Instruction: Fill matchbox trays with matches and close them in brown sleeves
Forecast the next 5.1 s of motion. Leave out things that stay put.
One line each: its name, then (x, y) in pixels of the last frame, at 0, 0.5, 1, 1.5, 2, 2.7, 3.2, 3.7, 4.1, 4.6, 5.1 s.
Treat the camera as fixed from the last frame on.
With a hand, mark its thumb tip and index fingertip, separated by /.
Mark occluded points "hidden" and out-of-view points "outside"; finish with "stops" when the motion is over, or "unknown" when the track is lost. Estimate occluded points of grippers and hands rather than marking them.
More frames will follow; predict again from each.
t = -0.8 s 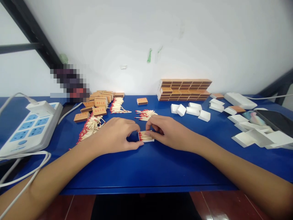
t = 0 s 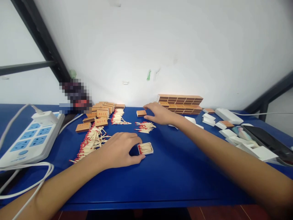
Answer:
white tray full of matches: (146, 149) (137, 128) (139, 129) (140, 130) (140, 130) hidden hidden hidden hidden hidden hidden
brown matchbox sleeve: (141, 113) (155, 127) (153, 134) (155, 131) (151, 129) (143, 144) (181, 102) (177, 104) (173, 104) hidden hidden
white matchbox tray: (178, 123) (178, 123) (178, 123) (178, 123) (178, 123) (178, 123) (178, 123) (178, 123) (178, 123) (151, 143) (146, 144)
left hand: (143, 155)/(141, 147) (136, 134)/(132, 130) (137, 135)/(136, 128) (137, 136)/(136, 129) (139, 135)/(140, 129) (144, 161)/(141, 143) (143, 137)/(139, 130) (144, 137)/(140, 134) (139, 133)/(137, 131) (144, 156)/(143, 138) (143, 150)/(139, 141)
right hand: (144, 117)/(142, 111) (157, 134)/(153, 124) (155, 141)/(145, 125) (157, 138)/(148, 126) (153, 136)/(149, 125) (147, 154)/(140, 140) (180, 103)/(182, 101) (173, 105)/(174, 105) (174, 128)/(174, 117) (151, 145)/(143, 139) (147, 132)/(147, 132)

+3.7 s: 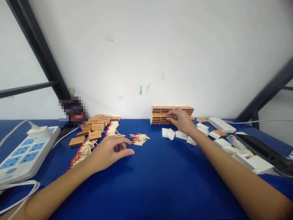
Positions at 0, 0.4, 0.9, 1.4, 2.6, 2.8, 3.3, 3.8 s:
white matchbox tray: (171, 134) (170, 134) (140, 156) (137, 157) (136, 156) (136, 156) (137, 157) (138, 158)
red-tipped match: hidden hidden hidden hidden (142, 148) (146, 147) (142, 149) (138, 159)
left hand: (135, 150)/(132, 147) (131, 146)/(130, 144) (136, 171)/(136, 151) (135, 164)/(132, 154) (135, 162)/(130, 154) (134, 164)/(129, 155) (135, 164)/(130, 155) (134, 165)/(132, 156)
right hand: (166, 116)/(167, 116) (168, 139)/(168, 128) (142, 158)/(135, 152) (140, 144)/(141, 144) (145, 148)/(149, 149) (151, 146)/(154, 149) (144, 150)/(148, 152) (143, 158)/(145, 162)

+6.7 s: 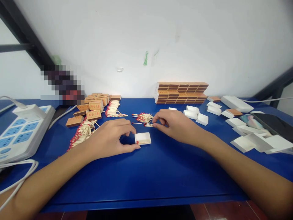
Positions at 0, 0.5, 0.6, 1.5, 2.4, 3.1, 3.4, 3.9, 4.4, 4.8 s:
red-tipped match: hidden hidden hidden (137, 123) (137, 125) (144, 125) (145, 124) (147, 129) hidden hidden
right hand: (154, 125)/(156, 126) (154, 126)/(156, 128) (155, 125)/(157, 128) (153, 125)/(154, 127) (141, 124)/(143, 126) (150, 124)/(150, 124) (150, 123)/(151, 125) (151, 124)/(153, 126) (148, 130)/(146, 127) (146, 126)/(147, 128)

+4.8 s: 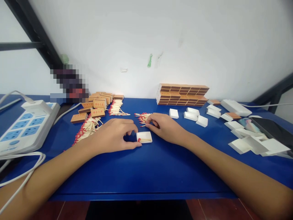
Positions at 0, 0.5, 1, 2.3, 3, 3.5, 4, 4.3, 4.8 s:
red-tipped match: hidden hidden hidden hidden hidden (152, 118) (149, 130) stops
right hand: (148, 125)/(148, 127) (149, 124)/(150, 126) (147, 127)/(147, 128) (149, 125)/(151, 127) (151, 121)/(149, 118) (153, 118)/(152, 119) (155, 127)/(156, 128) (156, 127)/(158, 130) (153, 127)/(156, 130)

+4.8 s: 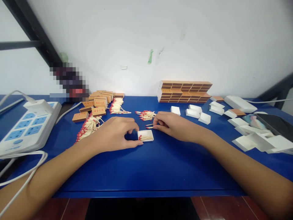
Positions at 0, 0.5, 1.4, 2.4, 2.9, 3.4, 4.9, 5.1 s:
red-tipped match: hidden hidden hidden hidden hidden hidden (147, 122) (143, 131)
right hand: (154, 125)/(158, 128) (152, 124)/(153, 125) (155, 115)/(155, 117) (154, 129)/(158, 128) (156, 126)/(157, 126) (153, 125)/(155, 128) (153, 121)/(154, 123) (148, 130)/(150, 133)

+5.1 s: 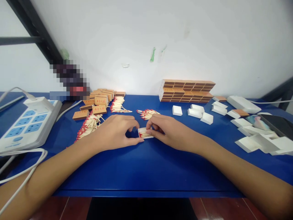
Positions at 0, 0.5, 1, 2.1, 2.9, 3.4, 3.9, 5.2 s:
red-tipped match: hidden hidden hidden (148, 119) (147, 122) (145, 130) hidden hidden
right hand: (150, 129)/(151, 133) (154, 120)/(155, 122) (155, 120)/(157, 123) (153, 120)/(152, 119) (154, 120)/(154, 123) (150, 125)/(150, 128) (149, 120)/(151, 122) (151, 120)/(151, 122)

